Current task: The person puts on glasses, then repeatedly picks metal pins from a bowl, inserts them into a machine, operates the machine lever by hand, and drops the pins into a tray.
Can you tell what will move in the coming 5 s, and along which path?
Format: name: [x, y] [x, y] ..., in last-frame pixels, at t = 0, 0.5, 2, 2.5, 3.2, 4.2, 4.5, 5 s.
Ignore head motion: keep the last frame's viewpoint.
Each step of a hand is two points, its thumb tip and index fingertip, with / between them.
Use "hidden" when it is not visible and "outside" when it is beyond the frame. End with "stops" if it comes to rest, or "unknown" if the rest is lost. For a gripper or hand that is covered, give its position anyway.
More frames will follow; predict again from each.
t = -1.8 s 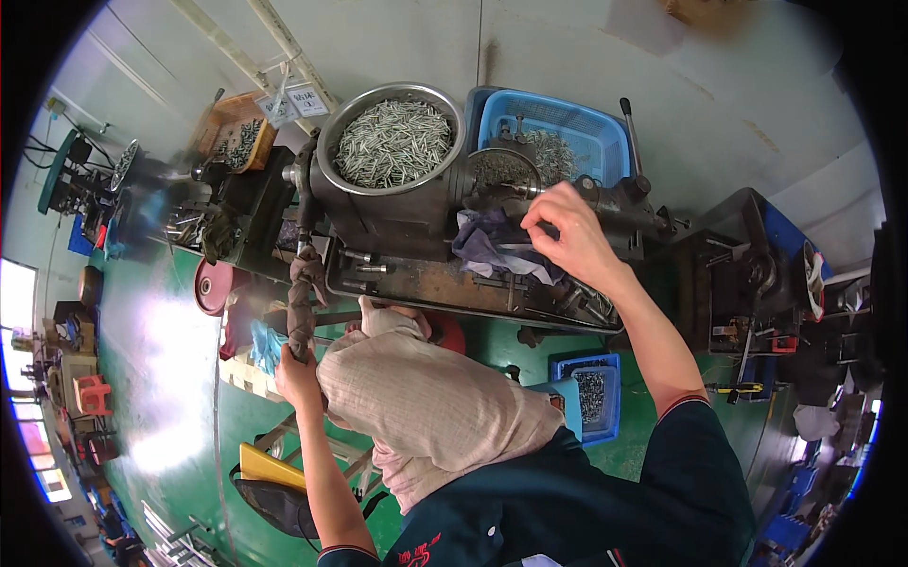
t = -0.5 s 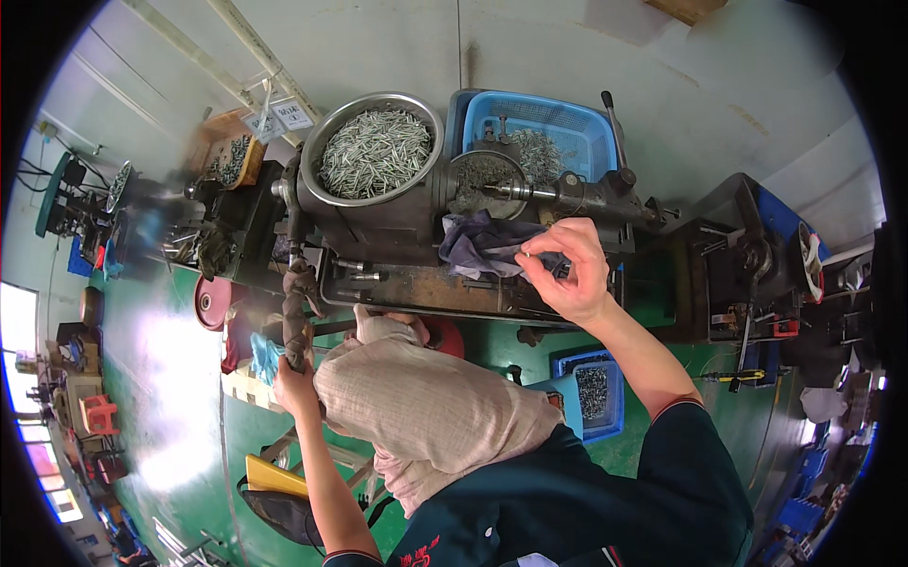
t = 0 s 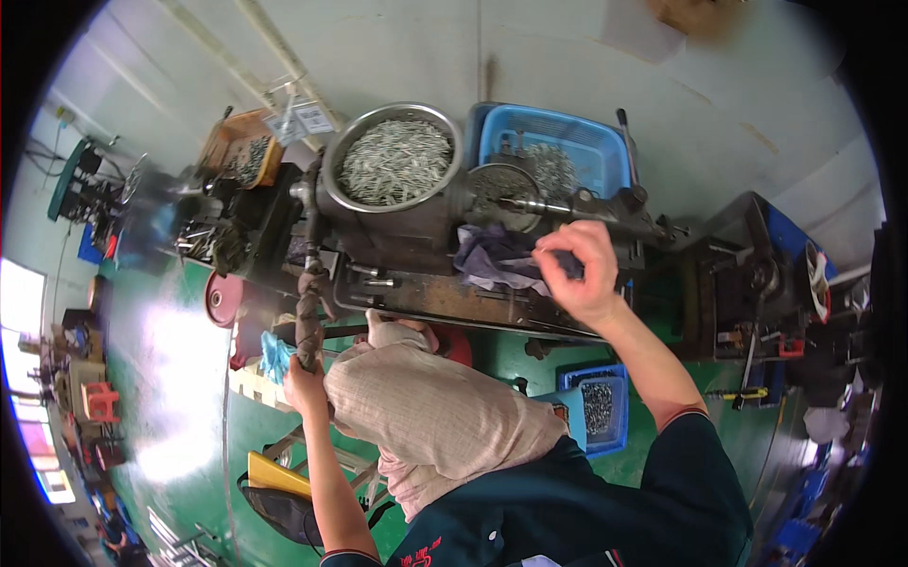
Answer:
cloth-wrapped clamp lever: [309, 295] [317, 293] [311, 295] [308, 294] [303, 293] [280, 290] stops
metal feed lever with black grip: [627, 145] [627, 145] [627, 145] [627, 145] [627, 145] [680, 195] [684, 231] [678, 236]
right hand: [544, 245]/[558, 226] [449, 149]/[451, 143] [495, 192]/[495, 185] [489, 200]/[487, 192] [489, 199]/[492, 190] [681, 184]/[692, 186] [697, 241]/[710, 254] [692, 250]/[706, 268]

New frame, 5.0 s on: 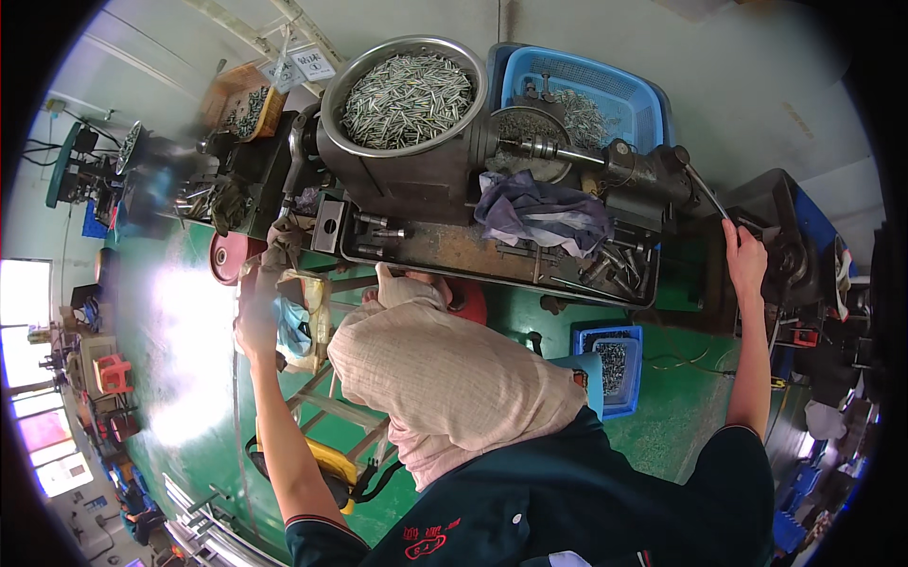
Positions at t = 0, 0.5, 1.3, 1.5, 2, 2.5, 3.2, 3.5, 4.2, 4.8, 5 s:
cloth-wrapped clamp lever: [279, 248] [279, 247] [279, 247] [280, 246] [290, 248] [315, 256] stops
metal feed lever with black grip: [715, 204] [714, 203] [724, 183] [679, 102] stops
left hand: [267, 306]/[255, 302] [266, 306]/[256, 300] [265, 305]/[252, 297] [264, 306]/[250, 298] [286, 318]/[274, 315] [321, 324]/[305, 324] stops
right hand: [727, 221]/[738, 242] [727, 221]/[737, 243] [732, 192]/[743, 191] [645, 130]/[649, 123] [514, 146]/[515, 144] [513, 146]/[514, 141] [428, 93]/[430, 88] [417, 102]/[420, 98] [513, 144]/[514, 134] stops

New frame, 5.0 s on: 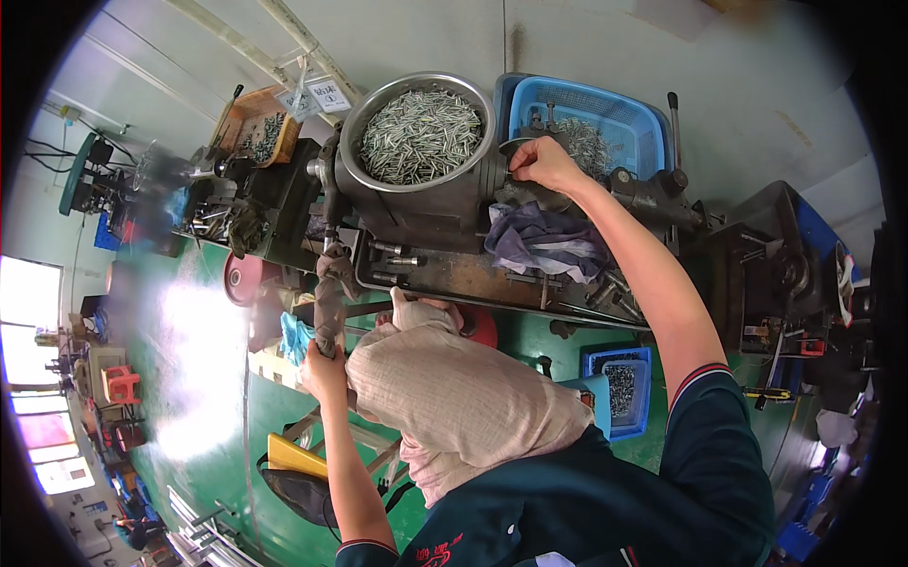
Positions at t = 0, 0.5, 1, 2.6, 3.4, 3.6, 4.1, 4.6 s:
cloth-wrapped clamp lever: [329, 281] [327, 277] [302, 270] [293, 272] [295, 270] [295, 270] [320, 278] [332, 282]
metal feed lever with black grip: [675, 126] [675, 126] [675, 126] [711, 224] [717, 186] [681, 131] stops
left hand: [337, 347]/[322, 347] [333, 346]/[316, 344] [289, 337]/[279, 329] [281, 328]/[271, 321] [281, 327]/[271, 321] [284, 332]/[274, 326] [319, 348]/[307, 344] [334, 348]/[321, 347]
right hand: [517, 177]/[514, 170] [514, 177]/[516, 168] [517, 171]/[519, 164] [723, 238]/[736, 258] [713, 183]/[726, 180] [591, 160]/[593, 154] [521, 177]/[520, 173] [535, 168]/[537, 162]

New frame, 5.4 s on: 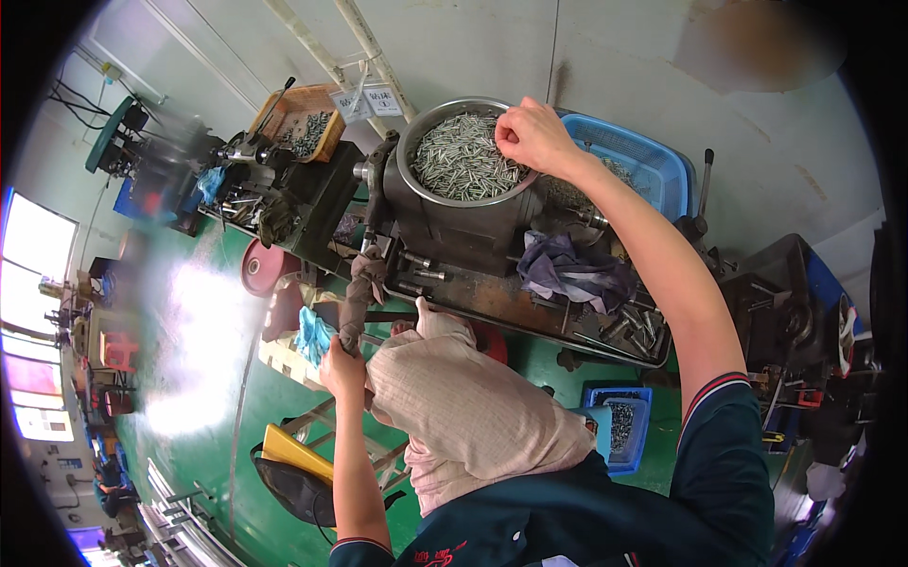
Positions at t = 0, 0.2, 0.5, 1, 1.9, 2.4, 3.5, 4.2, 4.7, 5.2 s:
cloth-wrapped clamp lever: [362, 279] [361, 281] [359, 281] [357, 282] [351, 284] [328, 268] [321, 271] [323, 269] [321, 272] [360, 279]
metal feed lever with black grip: [707, 180] [707, 180] [707, 180] [707, 180] [707, 180] [707, 180] [725, 266] [723, 267] [694, 173] [694, 173]
small metal pin: hidden [539, 127] [555, 194] [543, 202] [546, 202] [547, 202] hidden hidden hidden hidden
left hand: [353, 348]/[341, 344] [353, 348]/[341, 346] [352, 346]/[340, 344] [354, 348]/[340, 346] [344, 344]/[332, 344] [305, 325]/[298, 319] [300, 321]/[289, 310] [299, 319]/[292, 313] [302, 328]/[294, 319] [355, 349]/[342, 343]
right hand: [508, 139]/[509, 139] [542, 127]/[547, 127] [560, 196]/[561, 191] [551, 207]/[553, 201] [550, 206]/[557, 199] [556, 202]/[559, 195] [735, 281]/[746, 300] [732, 282]/[743, 303] [697, 207]/[705, 202] [552, 207]/[552, 203]

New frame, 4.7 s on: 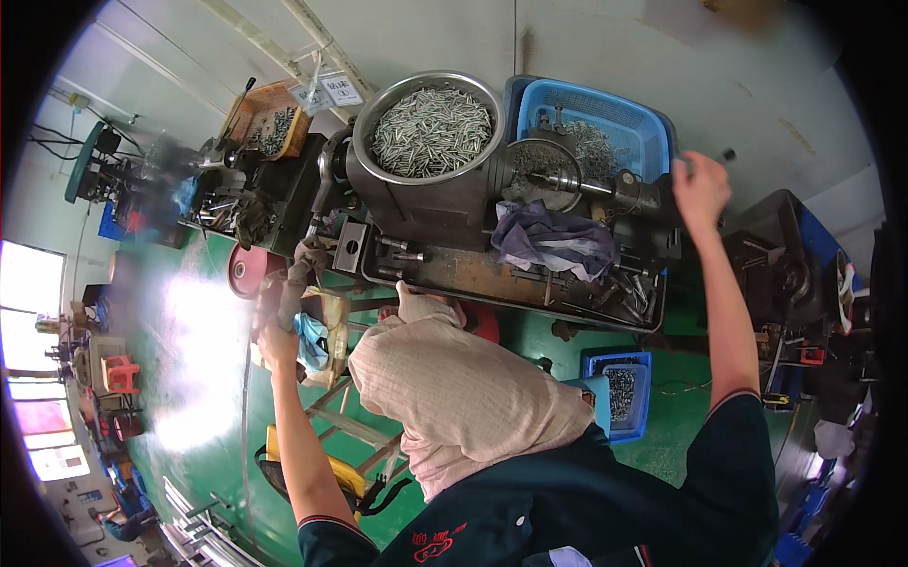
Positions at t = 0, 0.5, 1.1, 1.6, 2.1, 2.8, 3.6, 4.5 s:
cloth-wrapped clamp lever: [301, 266] [339, 269] stops
small metal pin: hidden hidden hidden hidden hidden hidden [523, 104] [518, 172]
left hand: [288, 325]/[280, 317] [341, 341]/[328, 336] stops
right hand: [682, 164]/[690, 159] [526, 175]/[526, 171] [508, 103]/[511, 102] [454, 125]/[451, 121] [445, 119]/[446, 115] [445, 127]/[446, 122] [524, 108]/[526, 105] [522, 175]/[524, 165]

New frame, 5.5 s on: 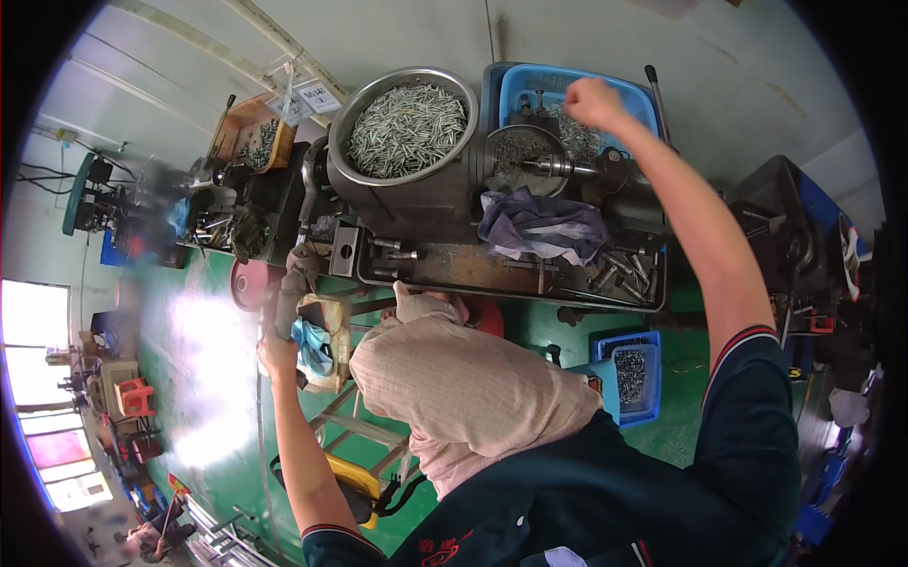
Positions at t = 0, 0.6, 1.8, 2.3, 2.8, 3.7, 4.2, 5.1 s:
cloth-wrapped clamp lever: [298, 272] [297, 274] [298, 278] [315, 277] [334, 281] stops
metal feed lever with black grip: [657, 101] [714, 193] [716, 190] [651, 99] stops
left hand: [286, 331]/[277, 328] [288, 330]/[276, 326] [287, 334]/[277, 325] [319, 346]/[305, 337] [340, 348]/[329, 344] stops
right hand: [570, 111]/[570, 108] [728, 203]/[741, 216] [728, 200]/[740, 204] [522, 154]/[523, 151] [510, 163]/[511, 157] [417, 142]/[419, 136] [416, 146]/[418, 142] [515, 160]/[514, 153]

